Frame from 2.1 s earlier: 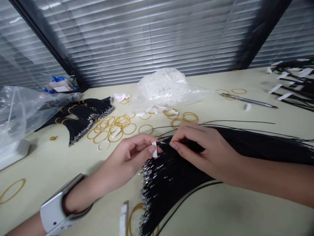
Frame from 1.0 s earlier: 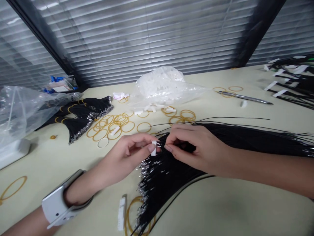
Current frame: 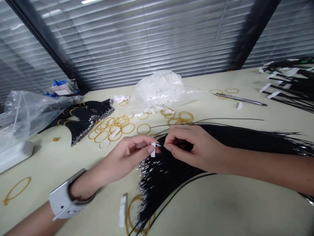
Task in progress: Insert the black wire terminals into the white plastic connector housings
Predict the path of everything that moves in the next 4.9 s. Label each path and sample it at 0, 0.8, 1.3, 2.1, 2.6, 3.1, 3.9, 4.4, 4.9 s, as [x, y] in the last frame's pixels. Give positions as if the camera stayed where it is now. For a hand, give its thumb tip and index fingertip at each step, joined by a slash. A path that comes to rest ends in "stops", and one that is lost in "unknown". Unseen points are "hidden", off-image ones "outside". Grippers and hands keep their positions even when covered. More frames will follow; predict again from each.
left hand: [155, 148]/[161, 147] [157, 149]/[163, 144] [158, 151]/[161, 149] [157, 151]/[161, 150] [159, 153]/[163, 154] [156, 145]/[158, 147] [154, 153]/[159, 151] unknown
right hand: [171, 147]/[171, 150] [168, 145]/[167, 149] [167, 147]/[168, 151] [167, 145]/[166, 149] [171, 147]/[168, 151] [166, 141]/[167, 145] [165, 152]/[165, 152] unknown

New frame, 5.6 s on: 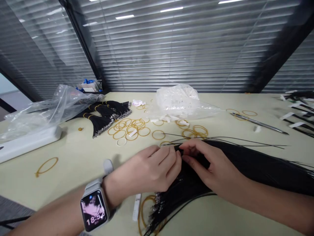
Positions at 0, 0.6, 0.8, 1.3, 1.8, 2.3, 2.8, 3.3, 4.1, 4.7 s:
white connector housing with black wires: [172, 152] [170, 150] [169, 149] [172, 152] [174, 155] [173, 153] [165, 144] [164, 143] [165, 145] [167, 146]
black wire with metal terminal: [181, 155] [179, 148] [179, 146] [179, 150] [178, 153] [177, 151] hidden hidden hidden hidden
left hand: [168, 165]/[177, 157] [173, 146]/[175, 152] [173, 145]/[175, 150] [177, 150]/[177, 153] [178, 154]/[180, 160] [175, 149]/[175, 153] [169, 142]/[169, 145] [169, 140]/[170, 143] [170, 143]/[170, 144] [170, 145]/[173, 146]
right hand: [187, 156]/[181, 152] [186, 148]/[183, 147] [188, 146]/[185, 149] [189, 152]/[183, 151] [187, 158]/[181, 155] [189, 150]/[183, 151] [196, 184]/[191, 189] [187, 147]/[181, 149] [186, 147]/[184, 151] [187, 148]/[187, 151]

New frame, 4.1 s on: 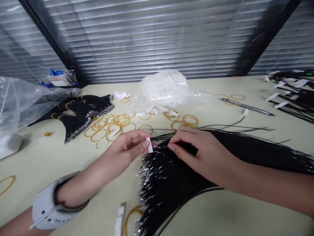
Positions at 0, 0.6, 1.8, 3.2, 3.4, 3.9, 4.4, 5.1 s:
white connector housing with black wires: [150, 145] [152, 147] [152, 146] [153, 148] [154, 148] [154, 150] [155, 149] [157, 148]
black wire with metal terminal: [166, 146] [166, 147] [166, 152] [166, 152] [166, 153] stops
left hand: [156, 142]/[157, 142] [156, 145]/[159, 145] [154, 145]/[156, 145] [158, 148]/[158, 146] [157, 149]/[158, 145] [159, 148]/[158, 147] [161, 149]/[160, 147] [161, 146]/[162, 150]
right hand: [174, 144]/[172, 149] [175, 146]/[176, 149] [175, 151]/[175, 155] [174, 152]/[174, 156] [173, 152]/[173, 156] [172, 154]/[172, 157] [169, 152]/[168, 156] [170, 153]/[172, 159]

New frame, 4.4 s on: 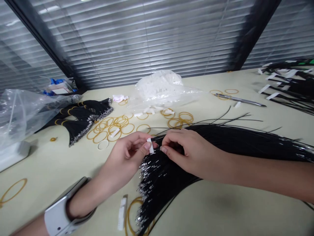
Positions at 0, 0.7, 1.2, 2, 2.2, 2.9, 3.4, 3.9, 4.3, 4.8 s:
white connector housing with black wires: [151, 146] [152, 144] [154, 149] [154, 154] [155, 155] [150, 152] [152, 143] [152, 130] [150, 140] [151, 141]
black wire with metal terminal: [158, 149] [159, 149] [159, 155] [160, 160] [160, 161] [156, 159] [158, 151] [160, 143] [161, 144] [161, 147]
left hand: [156, 145]/[155, 143] [155, 142]/[157, 145] [157, 147]/[156, 156] [157, 152]/[158, 160] [158, 154]/[159, 162] unknown
right hand: [164, 147]/[164, 151] [164, 148]/[167, 153] [165, 152]/[165, 158] [166, 157]/[166, 164] [166, 156]/[166, 165] [164, 157]/[164, 163] [165, 148]/[164, 152] [169, 142]/[167, 145] [169, 144]/[167, 147] [168, 146]/[167, 149]

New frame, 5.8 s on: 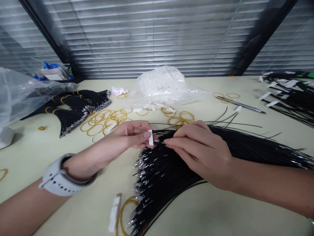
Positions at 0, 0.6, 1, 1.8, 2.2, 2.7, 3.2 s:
white connector housing with black wires: [151, 138] [152, 139] [152, 139] [154, 146] [156, 146] [154, 139] [156, 139]
black wire with metal terminal: [160, 142] [160, 146] [158, 147] [159, 155] [160, 151] [162, 145] [163, 147]
left hand: [154, 135]/[155, 134] [155, 138]/[157, 135] [155, 138]/[157, 134] [162, 140]/[162, 142] [162, 140]/[161, 144] [159, 134]/[157, 139] [162, 141]/[158, 140]
right hand: [175, 145]/[167, 143] [174, 149]/[170, 151] [171, 150]/[167, 152] [170, 160]/[167, 158] [173, 156]/[168, 154] [171, 146]/[170, 147] [172, 147]/[172, 150]

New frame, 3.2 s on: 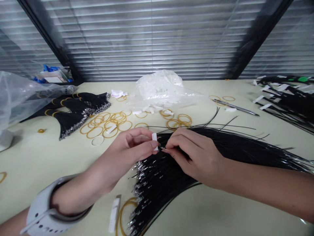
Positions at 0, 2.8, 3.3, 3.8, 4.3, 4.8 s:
white connector housing with black wires: [155, 141] [295, 82] hidden hidden hidden hidden
small white connector housing: hidden hidden hidden [137, 122] [136, 132] [140, 131]
left hand: [160, 143]/[157, 143] [166, 116]/[170, 117] [134, 123]/[144, 118] [139, 122]/[143, 120] [143, 131]/[144, 127] [146, 135]/[144, 126]
right hand: [170, 149]/[170, 152] [286, 79]/[287, 74] [170, 172]/[166, 167] [171, 142]/[168, 147] [173, 181]/[176, 181] [168, 138]/[169, 142]

